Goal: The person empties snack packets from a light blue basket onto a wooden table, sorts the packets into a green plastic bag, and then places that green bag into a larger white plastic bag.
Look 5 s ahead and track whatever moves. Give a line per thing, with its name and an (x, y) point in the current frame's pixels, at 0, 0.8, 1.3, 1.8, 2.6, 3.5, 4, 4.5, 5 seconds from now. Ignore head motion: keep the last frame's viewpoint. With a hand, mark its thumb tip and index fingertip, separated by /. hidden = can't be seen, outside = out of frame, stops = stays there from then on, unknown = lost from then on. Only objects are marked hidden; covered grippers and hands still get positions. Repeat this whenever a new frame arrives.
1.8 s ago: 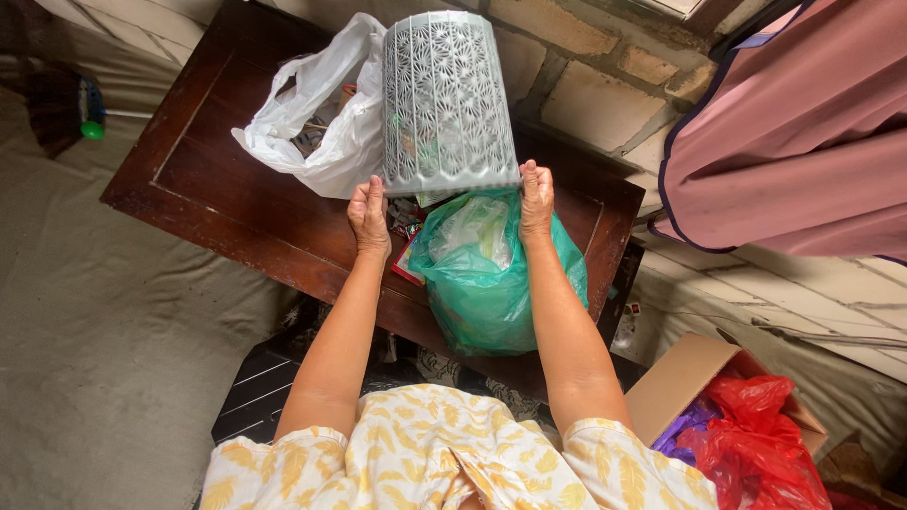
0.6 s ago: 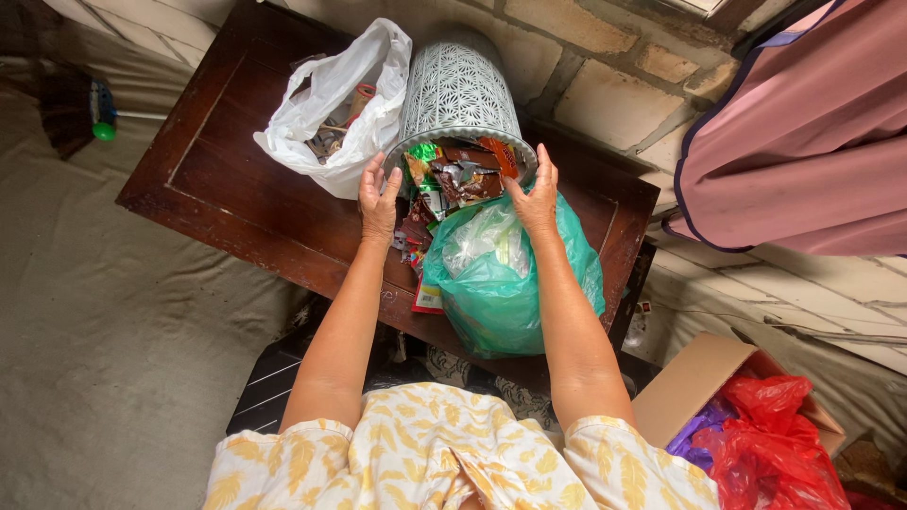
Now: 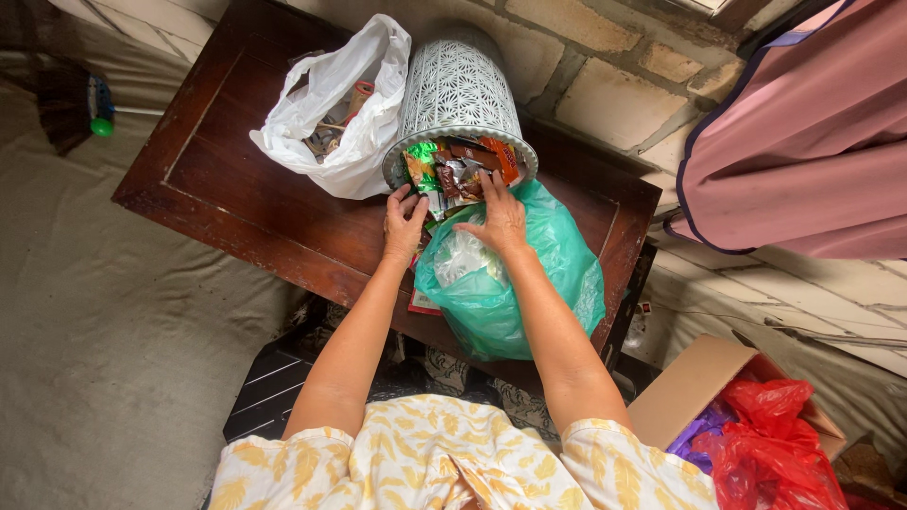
green plastic bag: (510, 278) (510, 278) (510, 278) (508, 279) (508, 265) (537, 208) (544, 196) (546, 230) (540, 234)
bunch of yellow noodle packets: (462, 173) (448, 172) (464, 172) (484, 175) (490, 222) (528, 220) stops
left hand: (425, 201)/(408, 187) (433, 194)/(436, 193) (436, 199)/(429, 191) (455, 240)/(447, 228) (420, 182)/(430, 196) (423, 193)/(446, 196) (463, 201)/(462, 212) (516, 234)/(498, 204) (522, 241)/(515, 210)
right hand: (455, 231)/(484, 168) (453, 211)/(464, 177) (491, 194)/(486, 170) (511, 201)/(517, 180) (540, 239)/(533, 225) (642, 171)/(667, 142) (644, 200)/(672, 162) (582, 218)/(601, 191) (557, 228)/(572, 201)

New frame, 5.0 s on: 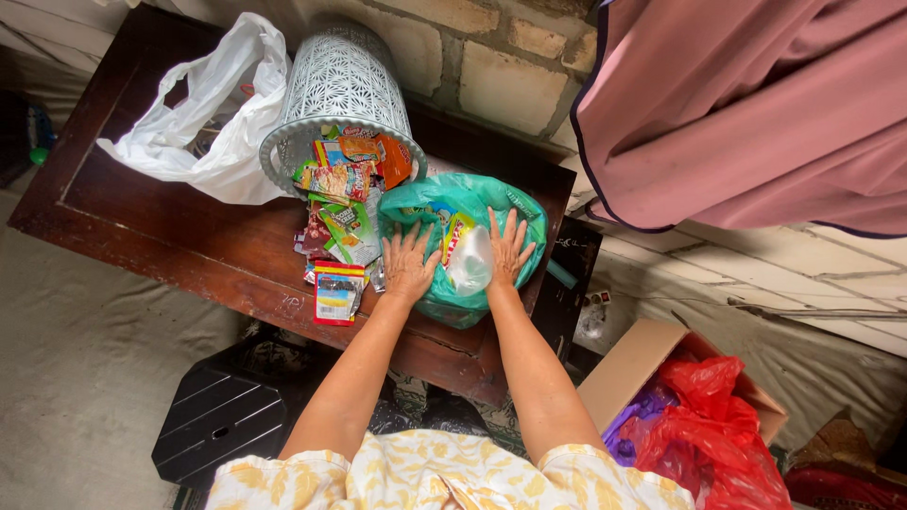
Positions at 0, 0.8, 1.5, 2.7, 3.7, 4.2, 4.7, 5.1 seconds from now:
green plastic bag: (461, 245) (456, 246) (453, 256) (453, 256) (453, 256) (453, 256) (447, 265) (436, 258)
pink Jolly wrapper: hidden hidden hidden hidden hidden (278, 279) (353, 257) (298, 232)
bunch of green snack packets: (344, 221) (344, 221) (344, 221) (308, 229) (285, 233) (386, 253) (430, 263) (399, 249)
left hand: (440, 254)/(430, 224) (423, 251)/(410, 223) (283, 245)/(266, 236) (321, 244)/(320, 242) (300, 223)/(284, 212) (371, 219)/(358, 190) (411, 269)/(395, 232) (353, 237)/(359, 226)
right hand: (479, 237)/(492, 209) (490, 222)/(497, 205) (335, 261)/(326, 203) (326, 269)/(326, 202) (321, 237)/(333, 223) (416, 243)/(422, 224) (461, 257)/(467, 236) (457, 252)/(448, 223)

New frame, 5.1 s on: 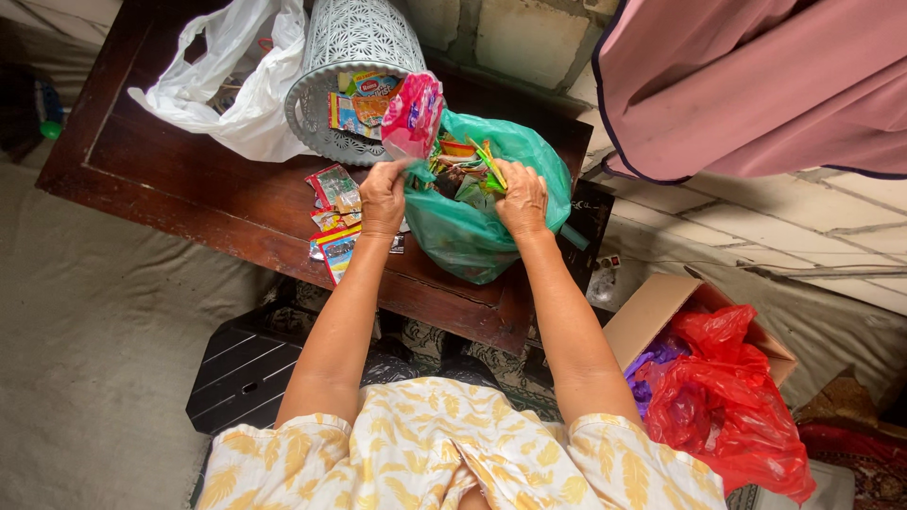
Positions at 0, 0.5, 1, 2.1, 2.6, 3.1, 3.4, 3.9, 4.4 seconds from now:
pink Jolly wrapper: (412, 116) (408, 103) (411, 109) (418, 123) (441, 141) stops
bunch of green snack packets: (468, 170) (420, 160) (436, 153) (423, 165) (430, 169) (437, 165) (483, 189) stops
left hand: (403, 175)/(410, 162) (362, 162)/(369, 178) (380, 156)/(370, 168) (395, 164)/(380, 148) (416, 146)/(389, 154) (388, 110)/(388, 116) (424, 126)/(414, 123) (425, 127)/(414, 143) (441, 161)/(422, 136)
right hand: (503, 192)/(496, 161) (464, 179)/(455, 141) (460, 186)/(469, 146) (465, 188)/(452, 161) (456, 197)/(465, 168) (462, 197)/(490, 170) (472, 179)/(503, 145) (574, 175)/(576, 171) (549, 192)/(577, 165)

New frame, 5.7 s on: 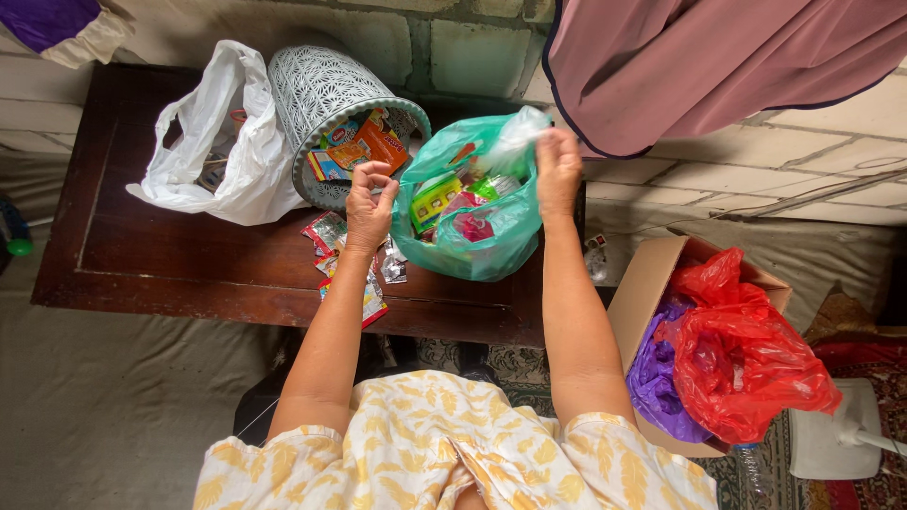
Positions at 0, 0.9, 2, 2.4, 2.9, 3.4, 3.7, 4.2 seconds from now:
green plastic bag: (468, 201) (465, 199) (460, 197) (453, 233) stops
pink Jolly wrapper: (469, 220) (469, 220) (469, 220) (419, 204) (382, 204) (384, 186) (385, 176) (405, 184)
crumpled clear plastic wrapper: (516, 139) (476, 175) (459, 174) (459, 174) hidden hidden hidden hidden
left hand: (395, 182)/(386, 168) (442, 215)/(432, 182) (438, 226)/(432, 203) (394, 204)/(389, 204) (353, 197)/(347, 189) (369, 199)/(337, 159) (376, 192)/(355, 144) (376, 174)/(367, 149)
right hand: (540, 137)/(539, 137) (463, 214)/(480, 184) (460, 208)/(462, 184) (457, 204)/(458, 181) (418, 192)/(421, 185) (423, 187)/(432, 176) (416, 188)/(426, 151) (454, 165)/(444, 168)

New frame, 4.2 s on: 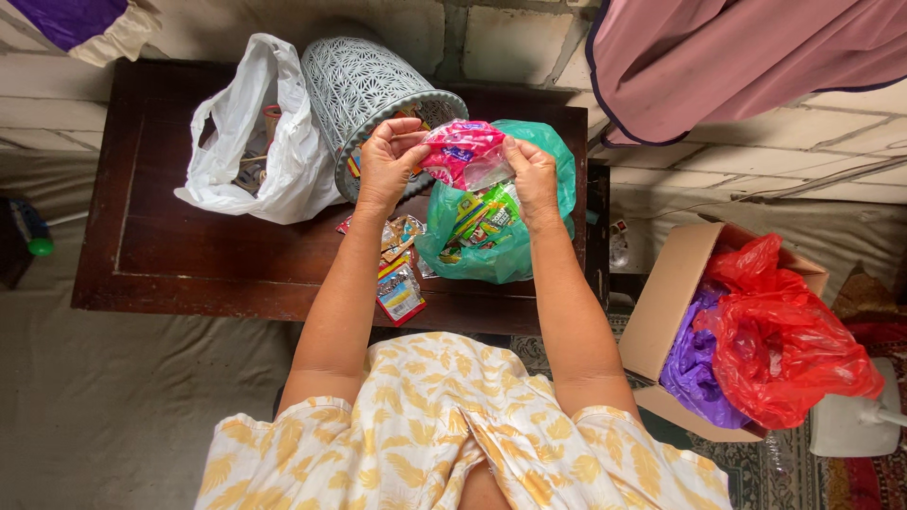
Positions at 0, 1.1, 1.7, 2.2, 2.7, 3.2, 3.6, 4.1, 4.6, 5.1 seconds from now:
pink Jolly wrapper: (466, 153) (457, 162) (467, 161) (487, 159) (505, 156) (492, 160) (504, 147) (476, 153) (465, 159) (464, 149)
left hand: (428, 147)/(419, 123) (433, 137)/(427, 133) (439, 135)/(429, 123) (458, 124)/(447, 121) (491, 162)/(472, 126) (453, 155)/(450, 142) (432, 159)/(415, 147) (435, 163)/(431, 162) (424, 163)/(414, 159) (442, 162)/(416, 133)
right hand: (506, 138)/(495, 141) (476, 161)/(486, 160) (487, 161)/(510, 160) (523, 134)/(526, 137) (543, 114)/(543, 120) (529, 118)/(528, 129) (544, 107)/(540, 118) (521, 115)/(516, 126) (515, 128)/(502, 136) (497, 141)/(498, 135)

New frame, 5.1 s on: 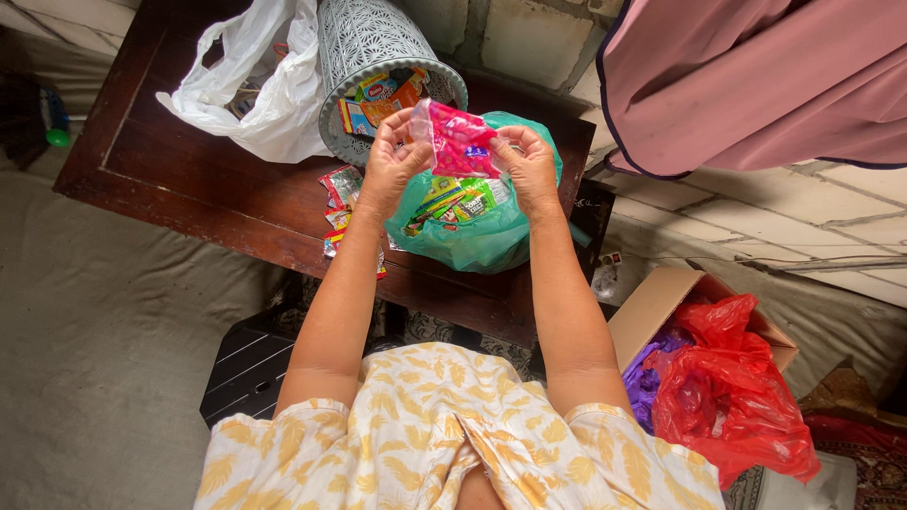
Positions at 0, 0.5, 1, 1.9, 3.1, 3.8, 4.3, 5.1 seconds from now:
pink Jolly wrapper: (459, 140) (466, 153) (461, 189) (443, 198) stops
bunch of small red and silver sachets: (342, 215) (342, 215) (342, 215) (342, 215) (342, 215) (342, 215) (190, 194) (190, 183)
left hand: (430, 148)/(412, 112) (419, 147)/(410, 117) (438, 202)/(424, 162) (444, 164)/(406, 136) (416, 174)/(372, 137) (300, 212)/(267, 170) (301, 256)/(282, 198) (300, 226)/(287, 195)
right hand: (492, 139)/(495, 133) (498, 143)/(500, 136) (467, 200)/(468, 185) (495, 165)/(520, 148) (440, 156)/(452, 141) (324, 220)/(323, 165) (330, 257)/(329, 188) (321, 237)/(325, 191)

